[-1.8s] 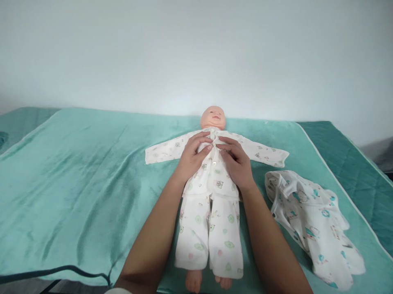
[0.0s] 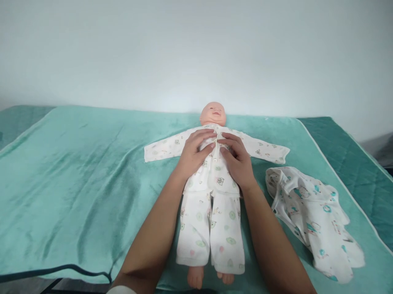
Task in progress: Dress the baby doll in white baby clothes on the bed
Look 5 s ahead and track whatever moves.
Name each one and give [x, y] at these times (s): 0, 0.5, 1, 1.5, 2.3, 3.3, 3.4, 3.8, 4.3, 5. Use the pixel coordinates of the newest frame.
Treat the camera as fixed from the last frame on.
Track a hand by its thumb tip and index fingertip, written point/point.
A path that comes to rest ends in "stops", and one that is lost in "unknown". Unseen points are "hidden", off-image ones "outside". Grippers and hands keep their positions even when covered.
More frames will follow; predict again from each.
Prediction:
white patterned baby shirt: [212, 160] [213, 160] [214, 160] [213, 159] [213, 159] [244, 154] [249, 155] [242, 162] stops
left hand: [215, 144]/[219, 136] [216, 161]/[213, 162] [216, 162]/[213, 163] [214, 161]/[210, 164] [213, 161]/[212, 163] [181, 132]/[184, 138] [162, 128]/[165, 134] [195, 139]/[195, 137] [187, 137]/[188, 137] [170, 138]/[173, 138]
right hand: [222, 149]/[218, 143] [220, 154]/[221, 158] [216, 162]/[218, 162] [216, 161]/[218, 162] [215, 161]/[217, 161] [264, 140]/[257, 140] [278, 141]/[273, 139] [237, 147]/[239, 137] [233, 131]/[235, 134] [240, 129]/[239, 127]

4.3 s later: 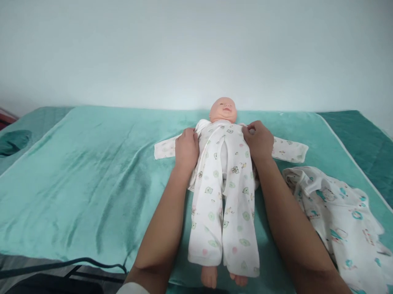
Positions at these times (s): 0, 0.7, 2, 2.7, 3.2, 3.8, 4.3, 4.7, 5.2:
baby doll: [223, 159] [223, 159] [223, 159] [223, 159] [222, 160] [226, 161] [231, 163] [238, 162] [236, 164]
white patterned baby shirt: [254, 161] [254, 158] [257, 161] [257, 160] [192, 164] [192, 165] [193, 165] [198, 165] [197, 167]
left hand: [196, 135]/[198, 135] [179, 136]/[182, 136] [184, 138]/[191, 131] [181, 138]/[187, 133] [184, 145]/[187, 133] [183, 142]/[186, 137] [176, 143]/[182, 134] [173, 147]/[179, 139] [177, 146]/[178, 136]
right hand: [245, 129]/[246, 131] [252, 126]/[250, 124] [253, 130]/[244, 126] [253, 131]/[246, 130] [220, 128]/[213, 123] [188, 141]/[189, 141] [189, 144]/[190, 134] [202, 138]/[205, 132] [193, 144]/[195, 138]

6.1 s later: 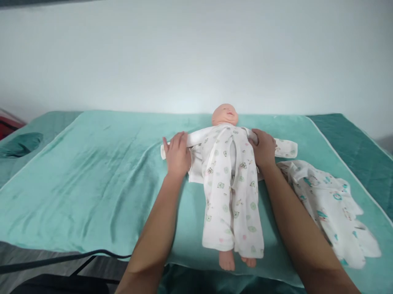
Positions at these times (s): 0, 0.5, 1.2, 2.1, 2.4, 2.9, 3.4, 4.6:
baby doll: [228, 157] [227, 159] [218, 159] stops
white patterned baby shirt: [196, 163] [258, 159] [253, 159] [250, 158] [254, 158] [261, 158] stops
white patterned baby pants: [232, 191] [232, 191] [232, 191] [232, 191] [232, 191] [232, 191] [221, 193] [225, 206]
left hand: [185, 150]/[190, 135] [252, 140]/[249, 142] [243, 138]/[245, 135] [237, 131]/[243, 128] [240, 135]/[246, 130] [219, 137]/[222, 132] [204, 139]/[201, 135] [201, 166]/[202, 165]
right hand: [251, 140]/[251, 131] [265, 138]/[261, 130] [266, 137]/[260, 133] [265, 137]/[261, 132] [273, 137]/[275, 127] [239, 138]/[237, 134] [229, 144]/[224, 134] [232, 182]/[238, 176]

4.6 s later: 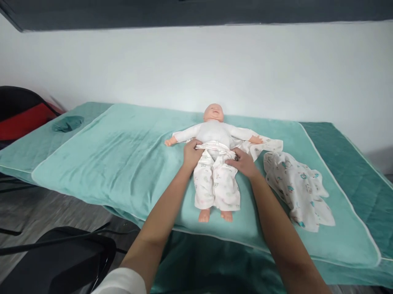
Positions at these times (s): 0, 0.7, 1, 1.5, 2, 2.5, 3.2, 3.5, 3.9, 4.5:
white patterned baby pants: [216, 177] [217, 182] [216, 176] [215, 168] [217, 172] [216, 177] [214, 176] [210, 190] [202, 221] outside
left hand: [201, 149]/[202, 148] [200, 165]/[202, 166] [201, 158]/[204, 155] [200, 149]/[202, 148] [207, 171]/[204, 169] [205, 170]/[203, 170] [204, 175]/[201, 175] [203, 193]/[195, 195] [198, 219]/[185, 208] unknown
right hand: [223, 161]/[229, 159] [230, 160]/[231, 162] [229, 157]/[230, 156] [220, 159]/[228, 149] [224, 157]/[228, 152] [222, 186]/[227, 181] [214, 197]/[224, 177] [215, 203]/[221, 187] [224, 227]/[228, 215] unknown

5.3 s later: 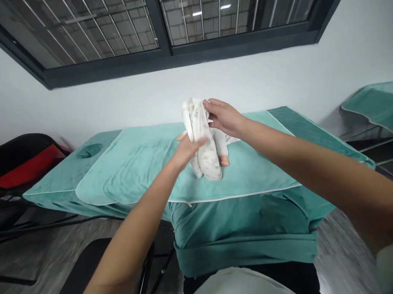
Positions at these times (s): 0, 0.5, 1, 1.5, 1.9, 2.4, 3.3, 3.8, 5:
baby doll: [218, 139] [218, 139] [210, 129] [195, 115] [166, 124] [162, 129] stops
white patterned baby shirt: [236, 132] [236, 132] [236, 132] [236, 132] [236, 132] [236, 132] [224, 138] [212, 147] [103, 244]
white patterned baby pants: [201, 140] [193, 159] [194, 160] [194, 160] [194, 160] [194, 160] [200, 151] [193, 141] [65, 268]
left hand: [204, 133]/[202, 131] [191, 139]/[189, 138] unknown
right hand: [201, 100]/[209, 112] [206, 137]/[207, 136] [208, 117]/[216, 112] [197, 108]/[201, 111] [168, 117]/[169, 116] [178, 119]/[183, 121] [204, 132]/[203, 136] [215, 144]/[212, 144] [205, 166]/[202, 168]

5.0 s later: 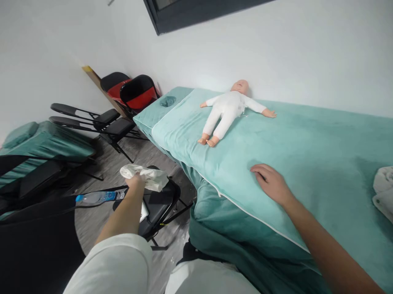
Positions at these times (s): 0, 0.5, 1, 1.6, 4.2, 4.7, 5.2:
white patterned baby shirt: [152, 177] [153, 191] [153, 205] [150, 202] [179, 184] stops
white patterned baby pants: [136, 173] [142, 190] [147, 208] [145, 206] [179, 183] stops

